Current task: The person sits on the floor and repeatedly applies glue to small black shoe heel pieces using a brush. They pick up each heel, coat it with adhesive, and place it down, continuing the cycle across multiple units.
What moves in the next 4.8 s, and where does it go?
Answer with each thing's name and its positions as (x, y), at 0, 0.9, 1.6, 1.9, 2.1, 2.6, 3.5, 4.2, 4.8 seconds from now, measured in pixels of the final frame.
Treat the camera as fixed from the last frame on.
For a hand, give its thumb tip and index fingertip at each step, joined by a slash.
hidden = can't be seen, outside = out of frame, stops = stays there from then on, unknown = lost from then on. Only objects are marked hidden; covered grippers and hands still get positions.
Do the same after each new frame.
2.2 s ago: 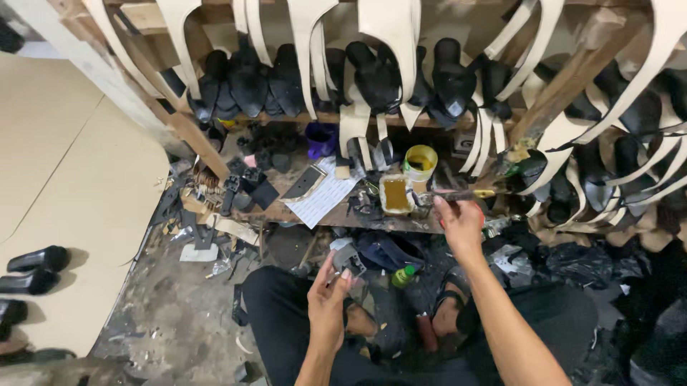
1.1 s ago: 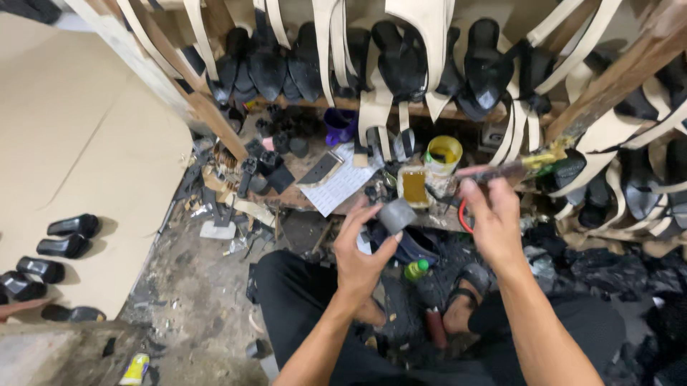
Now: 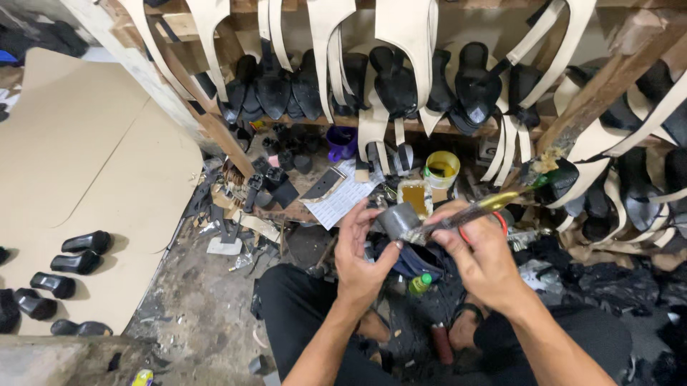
glue brush with yellow-tipped handle: (472, 212) (477, 236) (501, 219) (474, 231) (472, 247) (427, 304) (522, 249) (504, 247) (516, 208)
small black heel block: (399, 222) (396, 228) (385, 230) (399, 235) (389, 230) (408, 235) (393, 220) (405, 231) (395, 238)
left hand: (401, 241)/(369, 197) (406, 247)/(388, 204) (400, 246)/(373, 200) (406, 257)/(388, 215) (401, 253)/(386, 215) (403, 252)/(400, 219) (400, 241)/(391, 203) (411, 248)/(401, 206) (404, 253)/(389, 221)
right hand: (446, 223)/(439, 215) (452, 244)/(448, 235) (465, 227)/(462, 217) (442, 235)/(442, 222) (445, 249)/(439, 235) (430, 271)/(420, 252) (484, 247)/(486, 235) (472, 248)/(471, 234) (484, 212)/(483, 200)

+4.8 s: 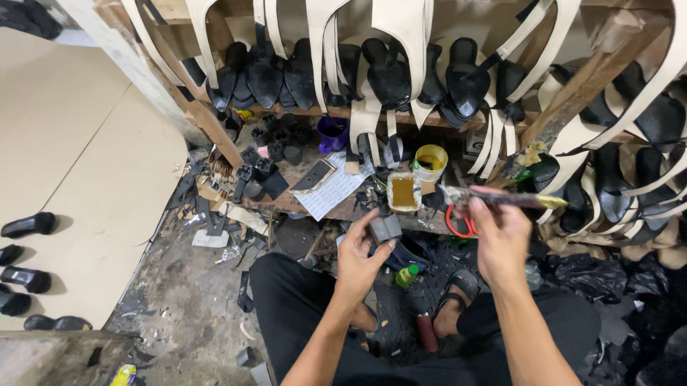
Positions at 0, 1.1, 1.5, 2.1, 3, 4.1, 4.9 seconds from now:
glue brush with yellow-tipped handle: (502, 198) (460, 182) (446, 207) (431, 233) (466, 232) (438, 249) (417, 296)
small black heel block: (385, 228) (380, 225) (389, 222) (375, 219) (378, 217) (387, 227) (383, 235)
left hand: (394, 242)/(380, 212) (382, 240)/(367, 219) (391, 239)/(377, 217) (379, 236)/(360, 216) (376, 235)/(366, 202) (378, 238)/(382, 215) (370, 233)/(377, 215)
right hand: (472, 202)/(472, 191) (439, 196)/(438, 190) (420, 219)/(416, 209) (417, 234)/(412, 223) (428, 241)/(422, 226) (426, 243)/(417, 228) (402, 280)/(392, 253)

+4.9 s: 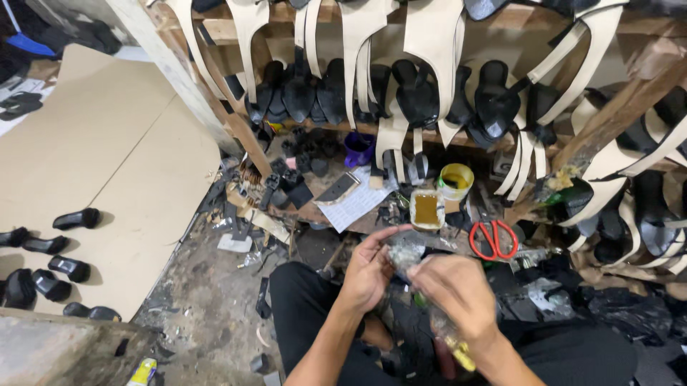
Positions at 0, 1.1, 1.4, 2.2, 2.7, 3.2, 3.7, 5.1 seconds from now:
glue brush with yellow-tipped handle: (435, 313) (487, 267) (456, 293) (477, 284) (448, 284) (432, 291) (457, 275) hidden
small black heel block: (404, 250) (411, 251) (418, 253) (409, 245) (412, 246) (414, 243) (400, 242) (306, 192)
left hand: (391, 247)/(399, 230) (416, 269)/(399, 228) (422, 273)/(405, 226) (413, 262)/(391, 221) (414, 260)/(392, 222) (419, 262)/(396, 224) (408, 259)/(383, 225) (313, 196)/(300, 182)
right hand: (420, 295)/(412, 268) (458, 263)/(459, 247) (450, 281)/(443, 259) (449, 283)/(442, 267) (436, 278)/(427, 262) (439, 288)/(420, 262) (461, 273)/(438, 246) unknown

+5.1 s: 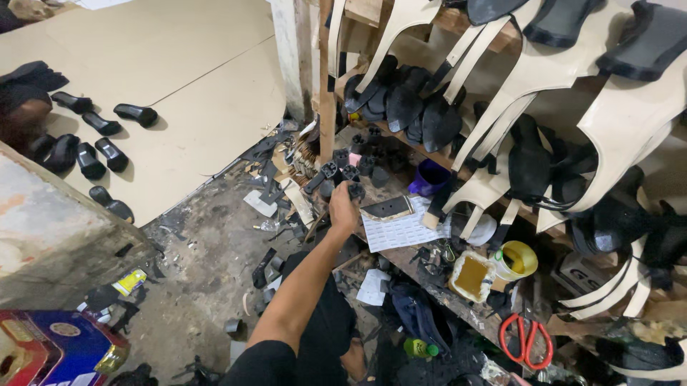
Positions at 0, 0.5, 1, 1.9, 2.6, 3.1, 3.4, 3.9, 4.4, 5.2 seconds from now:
glue brush with yellow-tipped handle: hidden outside (537, 374) (368, 292) (382, 303) (383, 278) (514, 291) (497, 286) (523, 305) (527, 339)
small black heel block: hidden hidden hidden hidden hidden (259, 281) (305, 261) (367, 287) (421, 305) (452, 310)
left hand: (359, 198)/(353, 179) (345, 198)/(335, 175) (276, 286)/(266, 273) (320, 314)/(320, 302) (326, 323)/(315, 310) (277, 278)/(262, 271) (315, 275)/(300, 257) (371, 301)/(368, 276) (419, 320)/(418, 288) (445, 324)/(447, 291)

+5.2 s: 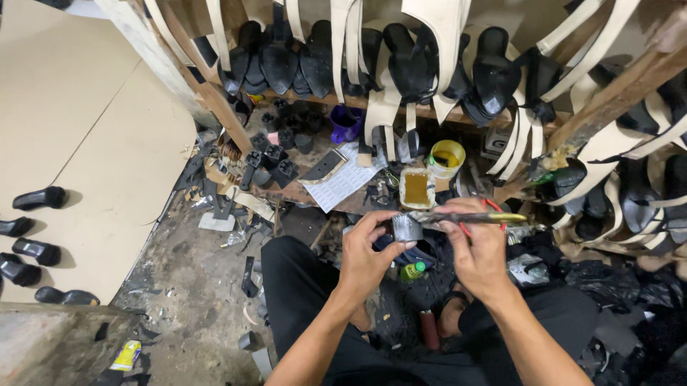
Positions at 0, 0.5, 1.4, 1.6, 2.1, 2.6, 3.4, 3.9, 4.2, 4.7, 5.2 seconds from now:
glue brush with yellow-tipped handle: (468, 218) (478, 234) (476, 237) (491, 231) (456, 266) (467, 252) (498, 238) (451, 264) (457, 268) (448, 301) (505, 241)
small black heel block: (406, 227) (393, 225) (399, 228) (403, 229) (401, 230) (401, 228) (401, 227) (402, 231) (395, 231) (384, 224) (394, 231)
left hand: (405, 242)/(395, 214) (406, 245)/(390, 203) (407, 249)/(390, 211) (409, 250)/(391, 202) (403, 245)/(399, 214) (406, 248)/(397, 213) (401, 245)/(395, 221) (393, 240)/(389, 220) (396, 243)/(392, 220) (369, 230)/(385, 199) (378, 237)/(401, 208)
right hand: (447, 227)/(441, 216) (450, 242)/(445, 232) (449, 239)/(445, 227) (461, 238)/(456, 226) (437, 260)/(433, 247) (440, 250)/(437, 236) (465, 235)/(467, 222) (442, 252)/(442, 237) (435, 253)/(434, 238) (425, 295)/(426, 264) (466, 234)/(469, 220)

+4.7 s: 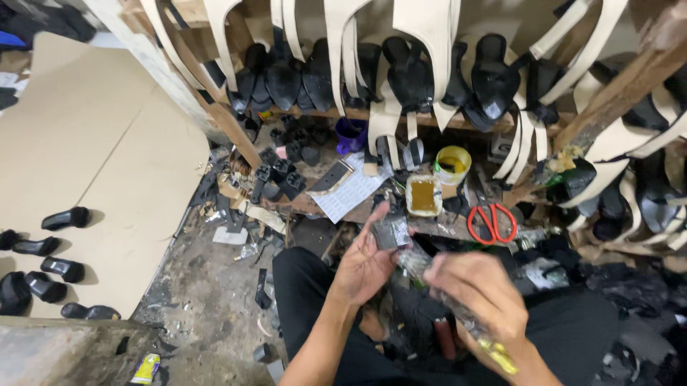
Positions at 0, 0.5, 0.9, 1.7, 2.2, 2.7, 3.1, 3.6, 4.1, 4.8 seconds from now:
glue brush with yellow-tipped handle: (455, 307) (511, 245) (441, 294) (444, 291) (443, 300) (467, 279) (462, 277) (452, 290) (485, 236) (482, 237)
small black heel block: (391, 232) (401, 239) (406, 236) (394, 234) (401, 239) (389, 229) (408, 240) (409, 248) (415, 243) (412, 242)
left hand: (375, 238)/(390, 208) (384, 245)/(407, 215) (401, 253)/(404, 219) (384, 248)/(393, 215) (382, 248)/(400, 213) (389, 239)/(390, 212) (412, 258)/(405, 221) (419, 265)/(414, 225) (415, 262)/(412, 224) (412, 255)/(406, 219)
right hand: (432, 302)/(431, 270) (471, 240)/(473, 225) (440, 280)/(429, 253) (441, 293)/(420, 263) (428, 294)/(418, 267) (440, 282)/(434, 265) (447, 273)/(443, 249) (439, 293)/(426, 263) (456, 247)/(454, 235) (457, 252)/(450, 241)

